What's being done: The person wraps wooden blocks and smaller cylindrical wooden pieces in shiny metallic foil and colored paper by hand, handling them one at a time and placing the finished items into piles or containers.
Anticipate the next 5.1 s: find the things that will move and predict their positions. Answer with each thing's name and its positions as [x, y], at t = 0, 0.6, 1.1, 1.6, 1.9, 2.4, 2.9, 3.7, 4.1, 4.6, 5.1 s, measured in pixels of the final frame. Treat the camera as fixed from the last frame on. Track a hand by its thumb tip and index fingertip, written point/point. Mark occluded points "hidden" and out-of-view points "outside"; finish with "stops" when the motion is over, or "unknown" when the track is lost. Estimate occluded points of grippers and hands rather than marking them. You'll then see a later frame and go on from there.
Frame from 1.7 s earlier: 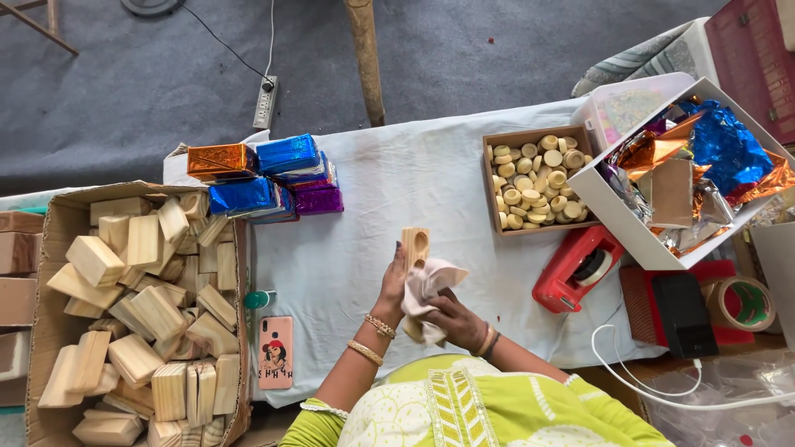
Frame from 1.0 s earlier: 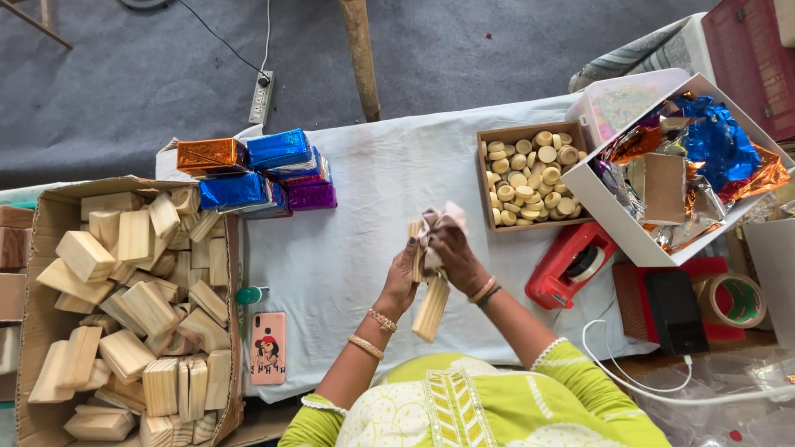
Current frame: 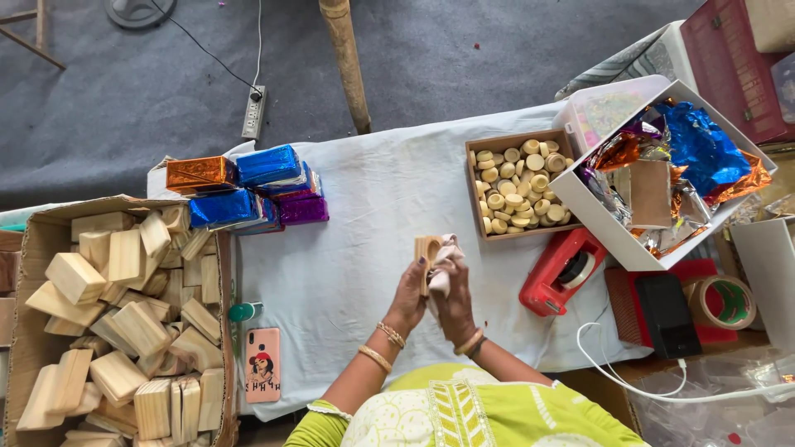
wooden block base with two round holes: [426, 256] [391, 228] [417, 216] stops
pale pink wiping cloth: [445, 262] [438, 308] [454, 293] [460, 289] [467, 288] [467, 290] [469, 291] [461, 260] [453, 268] [460, 266] [459, 288]
small round wooden cup: hidden hidden hidden hidden hidden hidden hidden [454, 242] [446, 255] [427, 237] [409, 219]
left hand: [420, 258]/[438, 251] [393, 230]/[401, 225] [420, 248]/[404, 215] [483, 207]/[489, 196] [523, 217]/[541, 185] [518, 181]/[519, 169] [526, 183]/[530, 178] [451, 243]/[464, 237] [444, 250]/[455, 248] [453, 273]/[455, 268] [414, 217]/[412, 211]
right hand: [429, 281]/[436, 264] [459, 299]/[464, 288] [480, 296]/[488, 274] [483, 294]/[492, 272] [486, 295]/[494, 274] [487, 296]/[496, 273] [488, 298]/[498, 273] [457, 267]/[462, 247] [453, 274]/[453, 254] [462, 266]/[464, 257] [470, 289]/[477, 276]

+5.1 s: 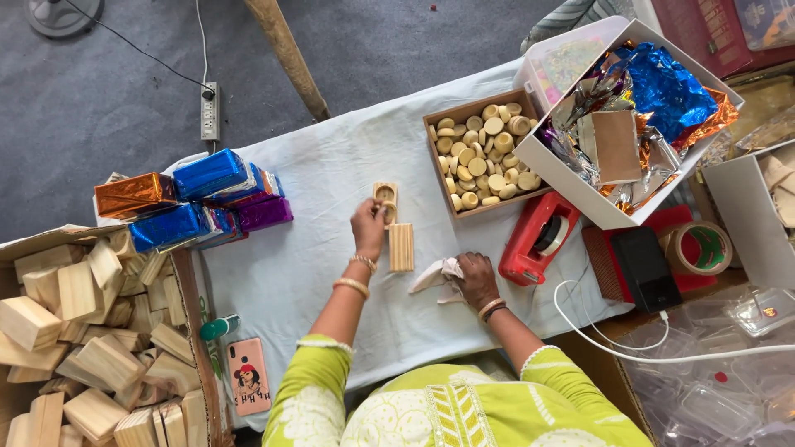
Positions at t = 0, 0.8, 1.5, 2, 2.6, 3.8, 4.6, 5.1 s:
striped wooden block lid: [401, 247] [401, 247] [401, 247] [401, 247] [401, 247] [401, 247] [401, 247] [388, 262]
small round wooden cup: hidden hidden hidden [453, 213] hidden [397, 244] [386, 199] [383, 204]
left hand: [385, 209]/[383, 203] [400, 191]/[404, 187] [486, 179]/[488, 176] [453, 208]/[446, 208] [400, 253]/[424, 256] [396, 244]/[394, 236] [377, 198]/[382, 192] [373, 221]/[376, 209]
right hand: [450, 274]/[455, 261] [452, 281]/[456, 258] [452, 280]/[457, 260] [452, 280]/[457, 259] [421, 286]/[407, 264] [437, 277]/[433, 253] [432, 291]/[425, 266] [400, 269]/[383, 250]

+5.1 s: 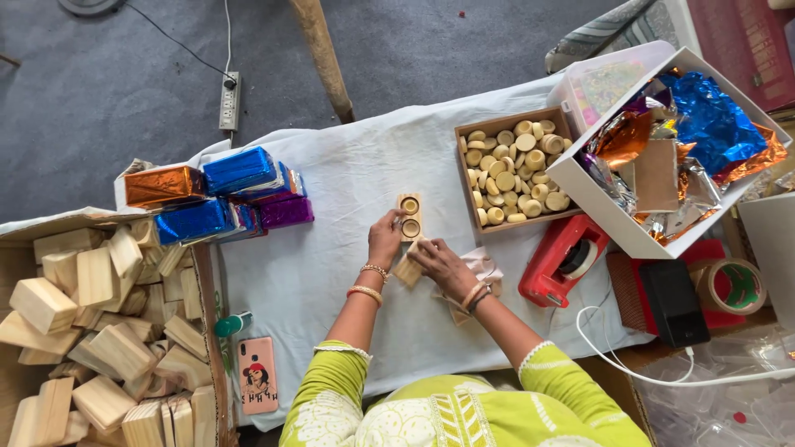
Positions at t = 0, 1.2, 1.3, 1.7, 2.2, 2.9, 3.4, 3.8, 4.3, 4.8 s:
wooden block base with two round holes: [409, 216] [410, 241] [410, 242] [418, 253] [414, 256] [397, 234] [382, 239] stops
striped wooden block lid: [411, 264] [410, 234] [410, 236] [417, 246] [413, 252] [397, 230] [381, 236] stops
pale pink wiping cloth: [476, 278] [476, 278] [476, 278] [464, 279] [451, 238] [466, 253] stops
brown rectangular weight block: [655, 175] [655, 175] [655, 175] [655, 175] [655, 175] [655, 175] [644, 152] [639, 149] [642, 150] [649, 149]
left hand: [398, 222]/[402, 210] [394, 253]/[393, 224] [397, 258]/[391, 229] [407, 268]/[397, 242] [411, 276]/[397, 254] [417, 237]/[400, 217] [555, 193]/[560, 188] [617, 178]/[624, 165] [615, 161]/[611, 144] [598, 139]/[605, 127]
right hand: [424, 272]/[408, 252] [420, 255]/[415, 214] [424, 268]/[428, 227] [466, 270]/[457, 258] [449, 231]/[447, 224] [598, 204]/[609, 192] [616, 174]/[662, 154] [611, 168]/[664, 149] [612, 175]/[676, 144] [618, 177]/[683, 147]

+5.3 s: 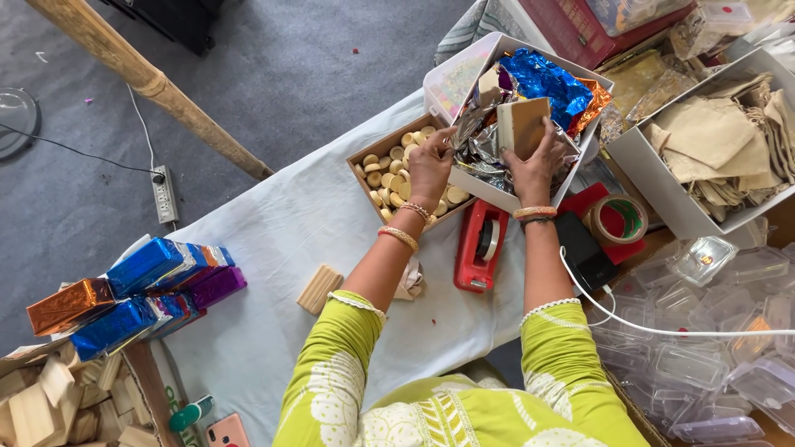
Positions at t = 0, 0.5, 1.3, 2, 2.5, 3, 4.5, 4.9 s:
brown rectangular weight block: [524, 127] [522, 126] [505, 142] hidden hidden hidden hidden hidden
left hand: [452, 147]/[458, 127] [462, 154]/[454, 153] [459, 151]/[448, 151] [282, 436]/[285, 441] outside outside outside outside
right hand: [504, 155]/[549, 117] [501, 152]/[545, 120] [496, 174]/[515, 142] [551, 170]/[545, 164] [398, 281]/[394, 276] [379, 328]/[375, 321] [318, 346]/[318, 339] outside

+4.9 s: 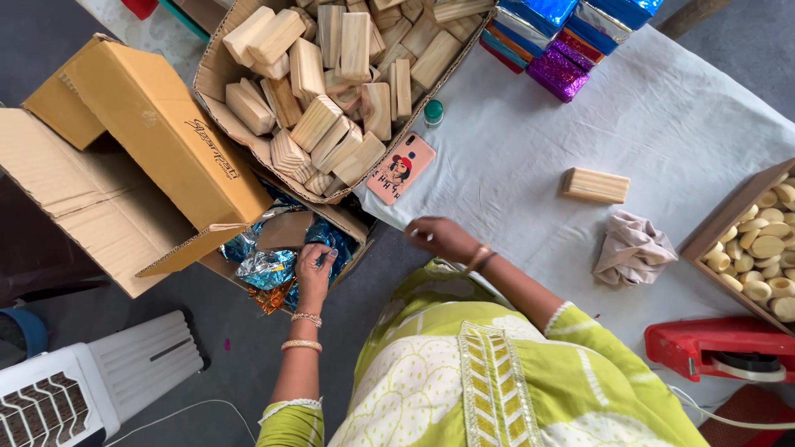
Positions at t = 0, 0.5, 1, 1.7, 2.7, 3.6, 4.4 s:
brown flat-topped weight block: [284, 230] [284, 230] [280, 239] [282, 236] [308, 236] stops
blue and silver foil sheet: hidden [326, 248] [337, 244] [371, 231] [531, 249] [515, 258] [509, 259]
blue and silver foil piece: hidden hidden hidden hidden [505, 196] [504, 184] [437, 198]
left hand: [337, 251]/[332, 253] [327, 252]/[323, 258] [327, 276]/[331, 254] [329, 278]/[334, 251] [490, 236]/[507, 200] [479, 206]/[495, 193] [413, 195]/[424, 173]
right hand: [413, 242]/[406, 234] [355, 260]/[344, 256] [369, 257]/[359, 254] [450, 227]/[449, 221] [624, 230]/[614, 218] [544, 266]/[543, 233] [540, 262]/[544, 233]

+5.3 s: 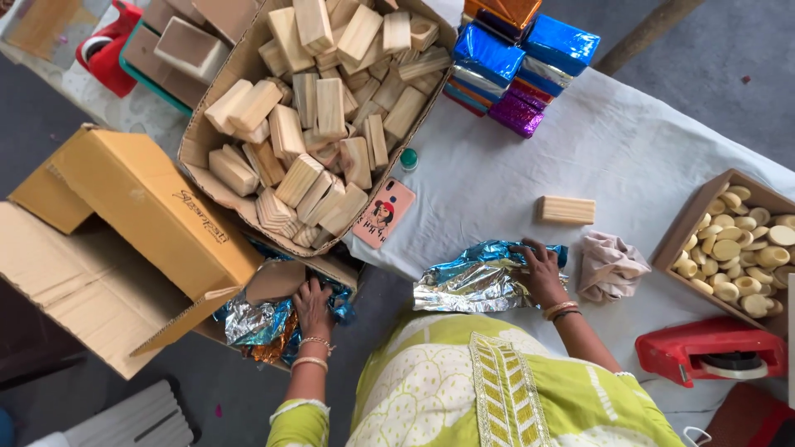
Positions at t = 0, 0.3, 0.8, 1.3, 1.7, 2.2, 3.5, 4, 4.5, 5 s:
blue and silver foil sheet: [482, 277] [483, 278] [484, 281] [514, 288] [521, 284] [558, 226] [527, 256] [539, 240] [530, 248] [525, 249]
left hand: [332, 305]/[330, 291] [330, 291]/[324, 269] [358, 284]/[355, 285] [489, 281]/[501, 261] [493, 244]/[500, 241] [509, 207]/[511, 206] [486, 205]/[490, 200] [496, 193]/[493, 181] [491, 218]/[490, 214] [489, 230]/[484, 217]
right hand: [511, 277]/[511, 249] [510, 276]/[512, 249] [514, 278]/[516, 250] [556, 292]/[574, 271] [579, 280]/[584, 275] [589, 259]/[589, 256] [585, 258]/[584, 244] [602, 257]/[599, 250] [591, 252]/[594, 244] [579, 257]/[596, 247]

